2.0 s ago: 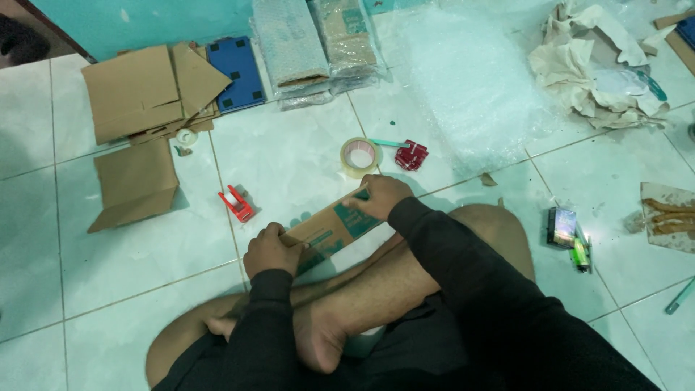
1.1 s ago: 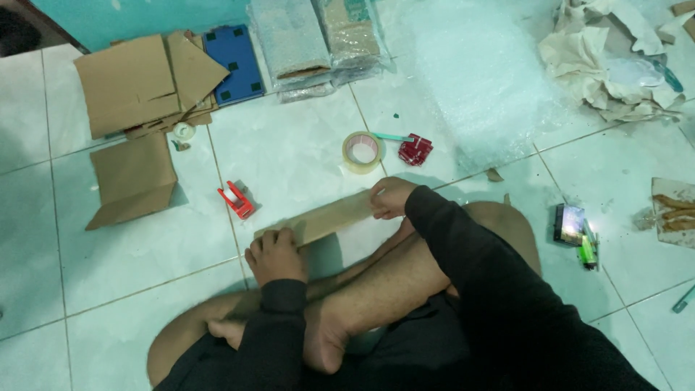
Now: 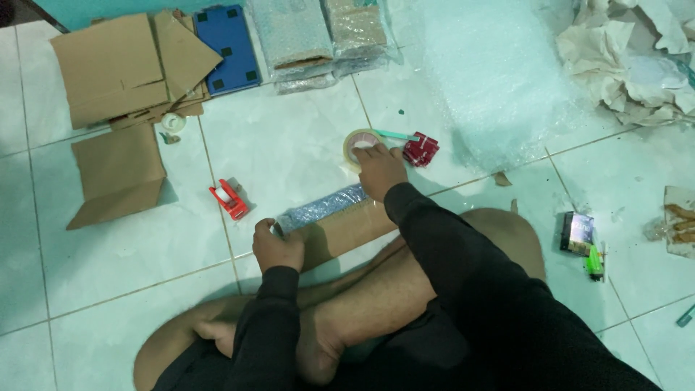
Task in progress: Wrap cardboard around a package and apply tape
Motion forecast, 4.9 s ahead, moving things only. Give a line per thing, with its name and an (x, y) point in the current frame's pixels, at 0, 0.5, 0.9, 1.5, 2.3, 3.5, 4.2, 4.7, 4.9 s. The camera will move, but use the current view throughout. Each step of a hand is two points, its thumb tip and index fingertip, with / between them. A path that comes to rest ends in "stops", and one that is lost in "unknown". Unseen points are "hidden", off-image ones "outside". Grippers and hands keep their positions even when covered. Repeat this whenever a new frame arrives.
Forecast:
roll of clear packing tape: (363, 149) (314, 177) (288, 227) (290, 242) (319, 314) (321, 335) (323, 345) (341, 258) (371, 212)
left hand: (287, 233)/(270, 222) (297, 226)/(264, 208) (281, 244)/(265, 230) (268, 244)/(267, 236) (300, 302)/(309, 300) (305, 320)/(309, 309) (307, 331)/(311, 320) (286, 248)/(256, 233) (310, 248)/(265, 213)
right hand: (363, 172)/(356, 150) (330, 198)/(331, 163) (313, 245)/(315, 209) (314, 255)/(308, 223) (313, 299)/(319, 297) (317, 318)/(314, 311) (317, 328)/(313, 315) (356, 231)/(358, 227) (388, 181)/(389, 182)

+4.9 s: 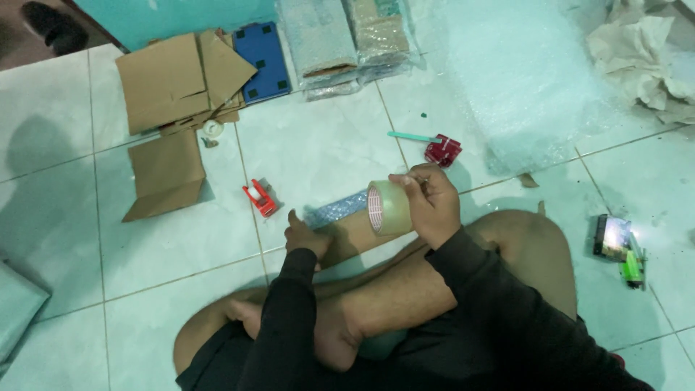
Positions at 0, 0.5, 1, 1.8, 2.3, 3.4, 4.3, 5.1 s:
cardboard-wrapped package: (353, 225) (352, 220) (368, 200) (364, 287) (369, 285) (365, 279) (371, 278) (375, 280)
roll of clear packing tape: (390, 207) (381, 214) (369, 258) (344, 364) (362, 377) (367, 370) (371, 371) (370, 363)
left hand: (333, 244)/(292, 209) (343, 229)/(318, 224) (337, 236)/(321, 218) (334, 334)/(327, 315) (349, 345)/(333, 342) (333, 330)/(322, 340) (337, 333)/(321, 346) (332, 334)/(332, 312)
right hand: (407, 178)/(408, 179) (393, 175)/(391, 177) (354, 236)/(351, 233) (341, 363)/(340, 351) (346, 344)/(344, 344) (341, 326)/(342, 322) (340, 350)/(337, 289) (340, 281)/(342, 258)

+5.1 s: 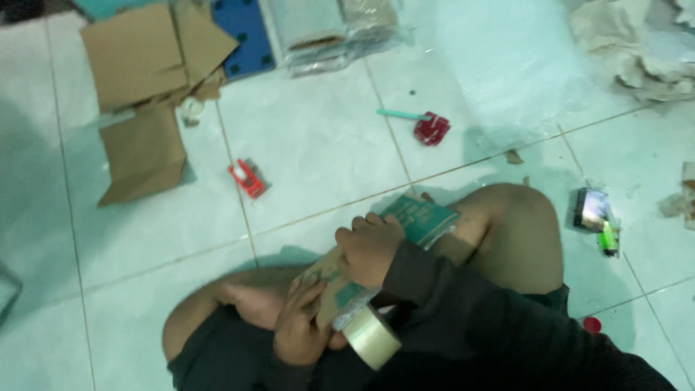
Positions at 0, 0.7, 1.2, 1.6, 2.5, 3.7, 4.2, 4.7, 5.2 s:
cardboard-wrapped package: (375, 255) (382, 247) (349, 216) (352, 221) (341, 229) (333, 215) (363, 229) (365, 234) (362, 229)
roll of clear packing tape: (371, 337) (385, 292) (337, 260) (334, 272) (345, 319) (352, 341) (356, 355) (358, 352) (354, 341)
left hand: (331, 312)/(330, 291) (345, 297)/(336, 289) (311, 280)/(298, 267) (307, 278)/(302, 283) (296, 271)/(278, 293) (279, 297)/(263, 276) (291, 311)/(273, 275) (283, 333)/(271, 267) (283, 291)/(242, 281)
right hand: (339, 258)/(339, 236) (378, 322)/(363, 249) (342, 298)/(345, 229) (327, 311)/(335, 251) (328, 353)/(349, 284) (338, 337)/(342, 312) (336, 337)/(321, 320) (338, 334)/(332, 343) (340, 331)/(325, 300)

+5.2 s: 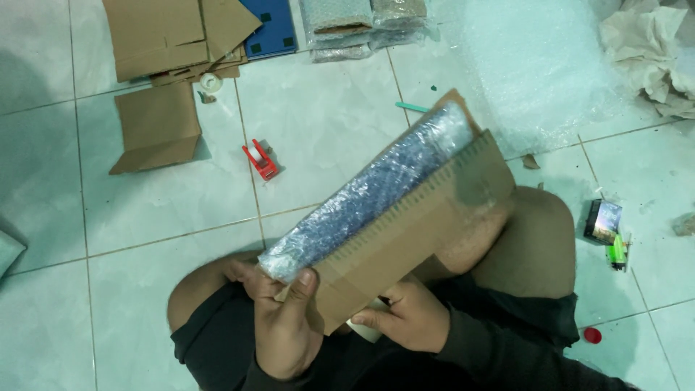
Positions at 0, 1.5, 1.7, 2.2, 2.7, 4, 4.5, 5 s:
cardboard-wrapped package: (388, 212) (375, 146) (372, 146) (366, 161) (359, 161) (374, 167) (373, 178) (373, 178)
roll of clear packing tape: (367, 324) (364, 216) (360, 221) (362, 220) (358, 211) (350, 178) (350, 197) (354, 205)
left hand: (304, 266)/(261, 253) (313, 169)/(310, 168) (314, 167)/(306, 166) (317, 168)/(315, 179) (334, 212)/(325, 189) (322, 171)/(315, 175) (318, 192)/(297, 189) (353, 183)/(354, 200)
right hand: (355, 313)/(339, 282) (357, 206)/(352, 196) (354, 211)/(346, 200) (362, 208)/(369, 182) (356, 202)/(365, 176) (338, 186)/(357, 155) (333, 205)/(356, 182) (335, 220)/(364, 172)

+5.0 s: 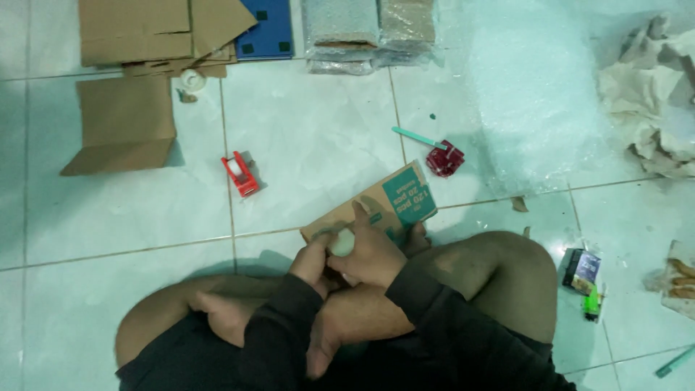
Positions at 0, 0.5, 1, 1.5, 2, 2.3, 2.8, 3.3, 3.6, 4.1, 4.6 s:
roll of clear packing tape: (342, 243) (353, 252) (351, 251) (352, 253) (353, 256) (354, 255) (354, 253) (350, 253) (350, 254) (351, 258) (356, 264)
teal cutter knife: (419, 138) (413, 133) (369, 153) (344, 212) (342, 214) (357, 205) (402, 139) (406, 143) stops
left hand: (344, 222)/(341, 234) (344, 225)/(343, 236) (342, 219)/(341, 232) (338, 220)/(339, 233) (339, 223)/(340, 234) (339, 223)/(340, 234) (338, 222)/(334, 235) (341, 224)/(336, 233) (338, 226)/(337, 235) (348, 230)/(347, 232) (344, 243)/(349, 238)
right hand: (321, 261)/(356, 206) (423, 153)/(420, 134) (391, 162)/(393, 165) (353, 205)/(366, 201) (353, 205)/(374, 203) (365, 194)/(386, 198) (418, 148)/(413, 136) (311, 221)/(319, 221) (313, 222)/(319, 218) (316, 224)/(330, 220) (313, 206)/(329, 213)

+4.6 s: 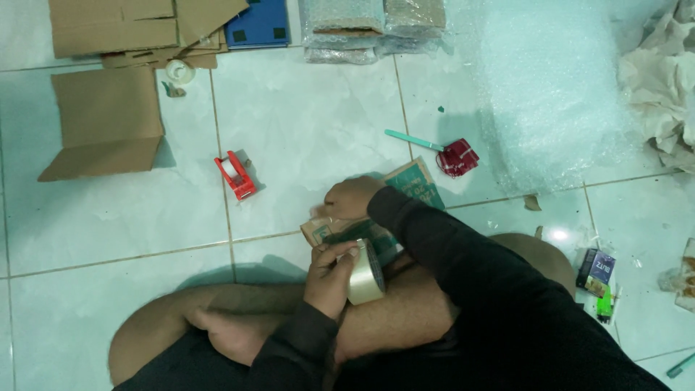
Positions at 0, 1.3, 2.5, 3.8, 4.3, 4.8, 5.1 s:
cardboard-wrapped package: (372, 214) (372, 214) (366, 202) (317, 193) (295, 193) stops
roll of clear packing tape: (365, 272) (342, 240) (434, 95) stops
left hand: (352, 251)/(357, 244) (335, 247)/(341, 229) (316, 227)/(318, 226) (325, 222)/(292, 197) (503, 126)/(494, 118) (528, 127)/(504, 106) (523, 120)/(520, 116)
right hand: (318, 211)/(335, 217) (354, 265)/(341, 227) (404, 213)/(385, 191) (434, 156)/(441, 133) (562, 115)/(581, 116) (557, 118)/(567, 115) (579, 109)/(581, 104)

